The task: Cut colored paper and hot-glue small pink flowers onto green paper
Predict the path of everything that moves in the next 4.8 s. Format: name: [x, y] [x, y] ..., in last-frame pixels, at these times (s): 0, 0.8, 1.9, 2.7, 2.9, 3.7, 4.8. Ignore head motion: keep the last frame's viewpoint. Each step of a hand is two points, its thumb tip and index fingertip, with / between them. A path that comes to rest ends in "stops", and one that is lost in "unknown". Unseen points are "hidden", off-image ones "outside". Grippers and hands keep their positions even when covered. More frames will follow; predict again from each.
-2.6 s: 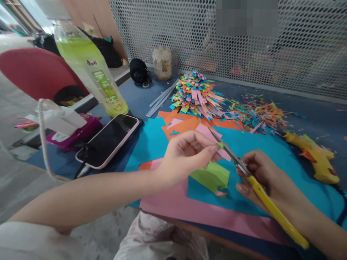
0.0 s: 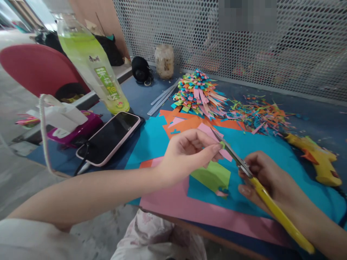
scissors with yellow and red handles: [252, 178] [252, 178] [252, 178] [251, 178] [251, 178] [252, 179] [265, 171]
tiny green paper piece: [222, 145] [223, 146] [222, 145] [220, 144] [220, 144] [221, 147] [230, 174]
left hand: [229, 143]/[215, 149] [231, 145]/[217, 151] [228, 144]/[216, 150] [225, 149]/[221, 168] [224, 146]/[218, 166] [228, 149]/[223, 165] [234, 187]/[227, 191]
right hand: [232, 184]/[242, 172] [232, 185]/[243, 173] [233, 184]/[244, 173] [230, 185]/[244, 174] [231, 185]/[244, 174] [231, 189]/[243, 174] [232, 176]/[246, 168]

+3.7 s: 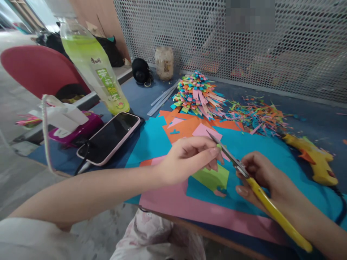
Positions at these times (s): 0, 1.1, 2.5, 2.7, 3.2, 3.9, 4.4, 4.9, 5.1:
scissors with yellow and red handles: [249, 178] [262, 170] [257, 177] [258, 177] [255, 178] [251, 178] stops
tiny green paper piece: [219, 147] [228, 173] [228, 173] [228, 173] [223, 149] stops
left hand: [226, 148]/[221, 164] [231, 185]/[225, 190] [228, 178]/[225, 180] [228, 175]/[223, 177] [222, 151]/[217, 158] stops
right hand: [229, 188]/[241, 173] [230, 175]/[243, 168] [229, 180]/[240, 164] [228, 179]/[240, 164] unknown

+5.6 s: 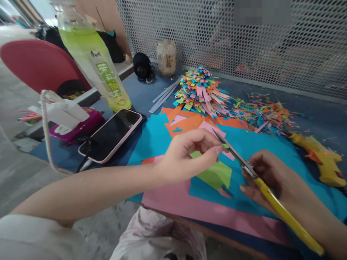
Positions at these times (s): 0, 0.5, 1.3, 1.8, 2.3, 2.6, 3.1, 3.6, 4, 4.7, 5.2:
scissors with yellow and red handles: [257, 179] [260, 170] [265, 170] [273, 165] [269, 158] [267, 154] [258, 176] [248, 154] [242, 155] [238, 148] [238, 148]
tiny green paper piece: [225, 147] [227, 150] [234, 172] [238, 170] [242, 159] [244, 153] [234, 173] [221, 137] [232, 155] [235, 159] [234, 155]
small pink and blue paper flower: [225, 192] [225, 192] hidden hidden [239, 171] [239, 165] [235, 164] [232, 164] [229, 164] [231, 169] [235, 171]
left hand: [228, 148]/[220, 154] [226, 152]/[226, 156] [230, 176]/[228, 178] [236, 200]/[232, 177] [230, 168]/[239, 169] [233, 166]/[240, 164] [234, 179]/[231, 178] [223, 141]/[223, 144] [233, 157]/[232, 158] [235, 163]/[236, 162] [234, 156]/[232, 159]
right hand: [233, 180]/[250, 174] [237, 178]/[253, 167] [232, 178]/[248, 164] [236, 176]/[253, 164] unknown

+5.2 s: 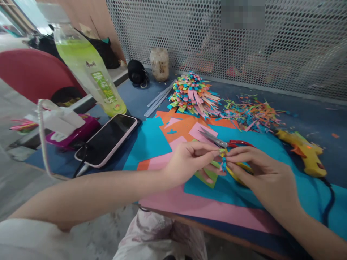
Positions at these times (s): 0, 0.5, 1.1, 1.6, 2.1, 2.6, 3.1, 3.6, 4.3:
tiny green paper piece: [222, 152] [222, 152] [222, 152] [231, 157] hidden hidden hidden hidden hidden
small pink and blue paper flower: [223, 166] [218, 165] [224, 160] [232, 157] [240, 158] [233, 159] [224, 163] [224, 164] [219, 168]
left hand: [222, 153]/[222, 155] [218, 157]/[222, 158] [222, 152]/[222, 156] [227, 161]/[239, 159] [227, 176]/[242, 153] [225, 165]/[239, 158] [220, 156]/[222, 156] [213, 158]/[219, 157] [214, 157]/[220, 157]
right hand: [225, 162]/[227, 164] [223, 165]/[215, 161] [225, 161]/[232, 159] [232, 158]/[237, 158] [239, 157]/[241, 158] [231, 164]/[238, 161] [225, 164]/[233, 163] [226, 164]/[232, 165] [223, 170]/[224, 169]

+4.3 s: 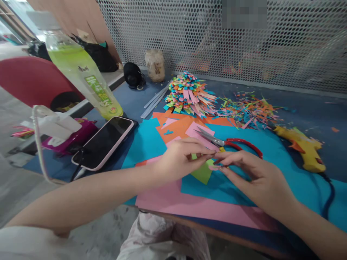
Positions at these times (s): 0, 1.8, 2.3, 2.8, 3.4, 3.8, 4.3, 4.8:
tiny green paper piece: hidden [230, 148] [226, 153] [221, 158] hidden hidden hidden hidden
small pink and blue paper flower: [215, 167] [229, 149] [227, 153] [222, 157] [227, 151] [229, 156] [223, 175] [225, 176]
right hand: [219, 169]/[220, 168] [229, 147]/[240, 147] [227, 149]/[235, 148] [220, 157]/[226, 152] [228, 148]/[228, 145] [226, 153]/[221, 148] [214, 173]/[210, 172] [217, 172]/[213, 175]

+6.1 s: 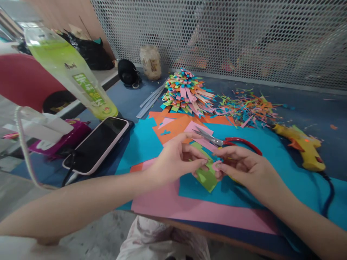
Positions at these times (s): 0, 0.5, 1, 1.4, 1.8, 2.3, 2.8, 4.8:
yellow hot glue gun: [304, 144] [304, 144] [304, 144] [304, 144] [304, 144] [306, 125] [308, 116] [268, 126]
small pink and blue paper flower: [217, 165] [216, 167] [220, 163] [214, 168] [209, 173] stops
left hand: [208, 163]/[202, 139] [211, 168]/[207, 141] [209, 160]/[202, 138] [208, 156]/[201, 138] [209, 157]/[201, 140] [209, 157]/[202, 142] [207, 156]/[201, 142] [205, 150]/[197, 139]
right hand: [215, 164]/[216, 156] [214, 166]/[219, 162] [220, 162]/[218, 160] [213, 182]/[208, 178] [247, 140]/[250, 146] unknown

